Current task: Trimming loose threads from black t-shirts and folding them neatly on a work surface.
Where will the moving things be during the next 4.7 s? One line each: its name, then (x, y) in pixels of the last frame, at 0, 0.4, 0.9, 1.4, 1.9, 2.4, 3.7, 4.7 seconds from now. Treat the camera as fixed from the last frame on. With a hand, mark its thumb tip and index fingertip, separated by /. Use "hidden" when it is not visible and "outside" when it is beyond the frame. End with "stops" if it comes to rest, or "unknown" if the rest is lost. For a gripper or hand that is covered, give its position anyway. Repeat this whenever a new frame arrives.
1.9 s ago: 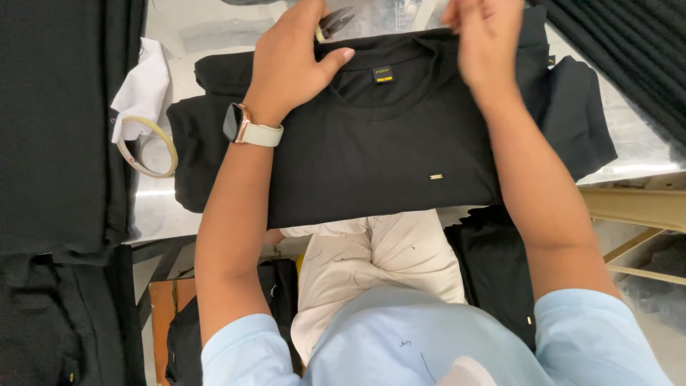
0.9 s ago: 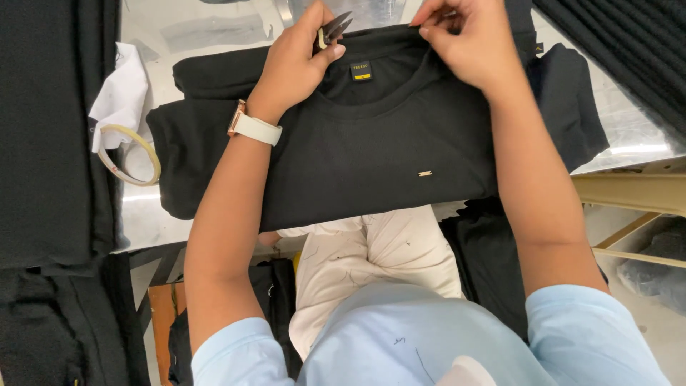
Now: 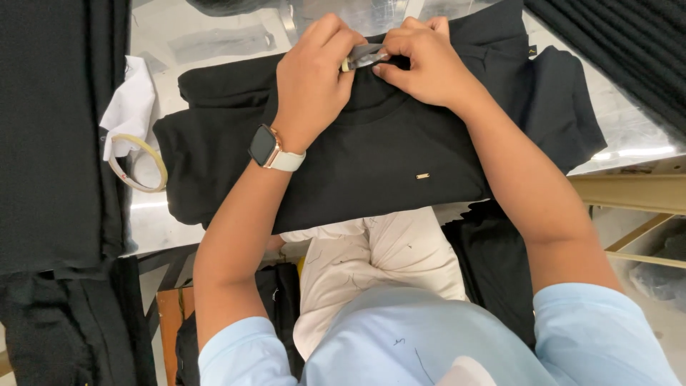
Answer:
thread snips: (362, 57) (378, 71) (350, 54) (360, 65) (343, 41) (357, 56) (399, 15) (368, 38)
left hand: (337, 59)/(359, 50) (343, 59)/(356, 69) (359, 64)/(342, 61) (364, 70)/(355, 54) (357, 53)/(337, 50) (357, 84)/(348, 58) (406, 23)/(374, 26) (371, 41)/(372, 45)
right hand: (376, 67)/(392, 74) (387, 70)/(396, 81) (375, 72)/(380, 74) (375, 74)/(382, 75) (410, 81)/(417, 49) (404, 73)/(402, 45) (424, 3)/(427, 13) (411, 58)/(416, 36)

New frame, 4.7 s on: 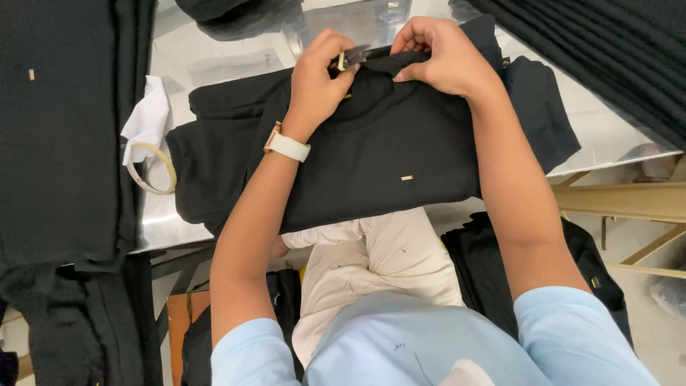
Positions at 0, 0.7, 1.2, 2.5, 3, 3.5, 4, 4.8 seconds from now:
black t-shirt with gold tag: (367, 153) (375, 153) (376, 154) (359, 152) (343, 164) (335, 171) (334, 170) (350, 167)
thread snips: (352, 57) (372, 65) (356, 48) (259, 86) (266, 98) (264, 128) (253, 128) (271, 87)
left hand: (355, 59)/(355, 63) (380, 69)/(373, 65) (369, 54)/(365, 57) (284, 115)/(259, 105) (278, 115)/(263, 106) (269, 136)/(260, 122) (261, 130)/(255, 122) (288, 95)/(270, 78)
right hand: (394, 74)/(397, 55) (404, 78)/(398, 70) (396, 78)/(398, 71) (410, 54)/(405, 51) (312, 82)/(299, 84) (330, 94)/(324, 89) (342, 123)/(323, 94) (396, 95)/(400, 93)

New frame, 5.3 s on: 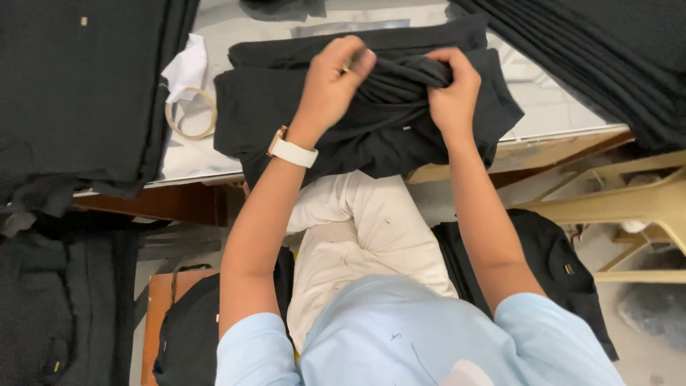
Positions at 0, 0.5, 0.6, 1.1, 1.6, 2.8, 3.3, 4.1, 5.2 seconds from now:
black t-shirt with gold tag: (375, 118) (364, 121) (366, 123) (374, 125) (375, 128) (409, 105) (372, 106) (383, 111) (369, 110)
thread snips: (352, 62) (340, 42) (342, 41) (359, 59) (351, 71) (336, 3) (452, 118) (362, 116) (364, 130)
left hand: (371, 55)/(364, 67) (357, 41)/(342, 54) (359, 43)/(345, 53) (383, 52)/(360, 74) (382, 67)/(368, 78) outside (449, 107)/(447, 80) (344, 122)/(358, 109) (367, 134)/(356, 143)
right hand: (437, 79)/(425, 62) (426, 125)/(410, 129) (426, 129)/(422, 141) (420, 92)/(407, 88) (427, 99)/(404, 99) (581, 53)/(607, 41) (560, 57)/(581, 48) (446, 109)/(438, 84) (454, 127)/(436, 153)

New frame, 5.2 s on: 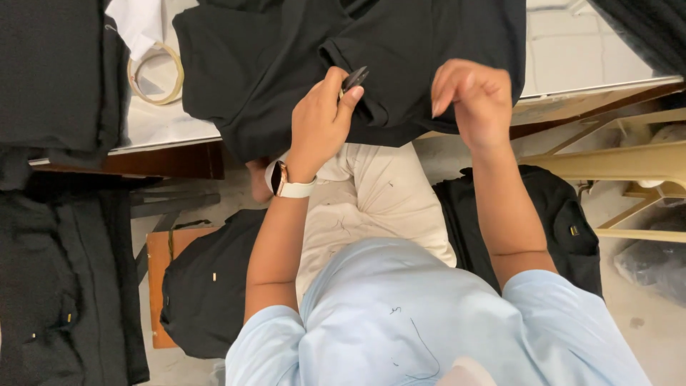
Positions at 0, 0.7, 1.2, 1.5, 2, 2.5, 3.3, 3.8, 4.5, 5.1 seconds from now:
black t-shirt with gold tag: (359, 54) (355, 59) (353, 59) (357, 50) (358, 55) (365, 51) (384, 57) (394, 39) (374, 27) (381, 30)
thread snips: (353, 80) (351, 99) (370, 104) (341, 75) (314, 71) (340, 81) outside outside outside outside
left hand: (356, 86)/(344, 96) (351, 107)/(342, 104) (379, 108)/(352, 111) (350, 82)/(335, 80) (327, 73)/(323, 74) (343, 87)/(339, 84) outside outside outside outside
right hand: (463, 80)/(439, 111) (372, 102)/(373, 101) (396, 83)/(401, 94) (443, 54)/(432, 101) (439, 92)/(448, 87) (472, 82)/(471, 79) (344, 34)/outside outside outside (360, 122)/(366, 134)

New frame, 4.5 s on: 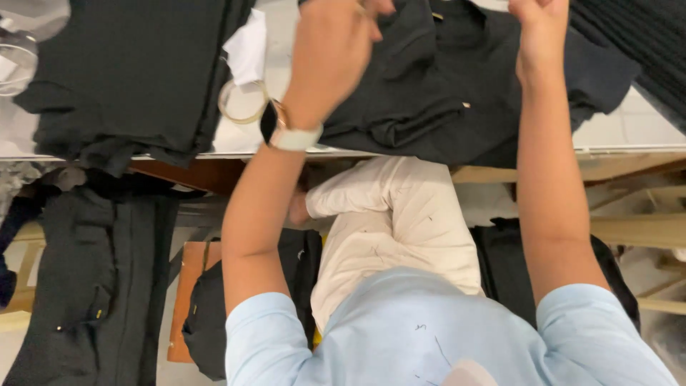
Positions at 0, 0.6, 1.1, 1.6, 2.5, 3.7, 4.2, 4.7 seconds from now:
black t-shirt with gold tag: (445, 91) (447, 94) (448, 102) (449, 94) (456, 87) (463, 89) (454, 97) (452, 99)
thread snips: (319, 22) (373, 35) (348, 72) (387, 101) (368, 101) (368, 119) (368, 141) (371, 149)
left hand: (364, 25)/(384, 17) (386, 39)/(389, 40) (369, 62)/(373, 74) (408, 102)/(384, 115) (387, 104)/(388, 108) (395, 119)/(382, 136) (398, 153)/(377, 147) (395, 151)/(377, 155)
right hand: (511, 7)/outside (423, 165)/(427, 175) (423, 158)/(424, 164) (396, 144)/(403, 138) (410, 144)/(406, 139) (448, 124)/(442, 134) (409, 138)/(406, 145) (418, 139)/(417, 148)

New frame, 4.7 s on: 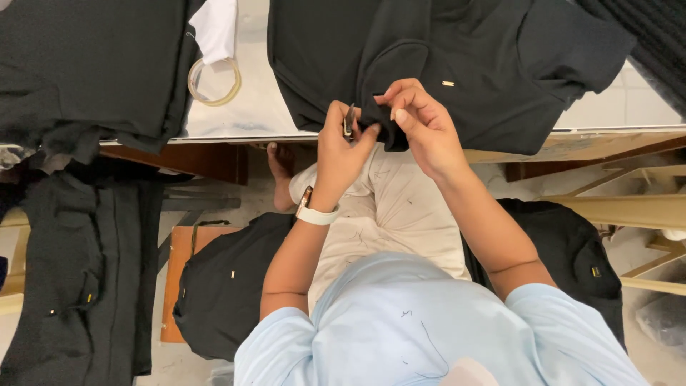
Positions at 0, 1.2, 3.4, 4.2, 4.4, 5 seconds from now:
black t-shirt with gold tag: (434, 64) (436, 65) (440, 50) (405, 31) (428, 34) (433, 67)
thread snips: (349, 121) (356, 119) hidden (326, 74) (359, 122) (378, 98)
left hand: (375, 123)/(355, 127) (374, 129)/(342, 113) outside/(211, 10) (322, 91)/(318, 71) (351, 129)/(354, 109) (401, 119)/(363, 111)
right hand: (397, 109)/(397, 119) (476, 115)/(476, 120) (535, 43)/(555, 15) unknown

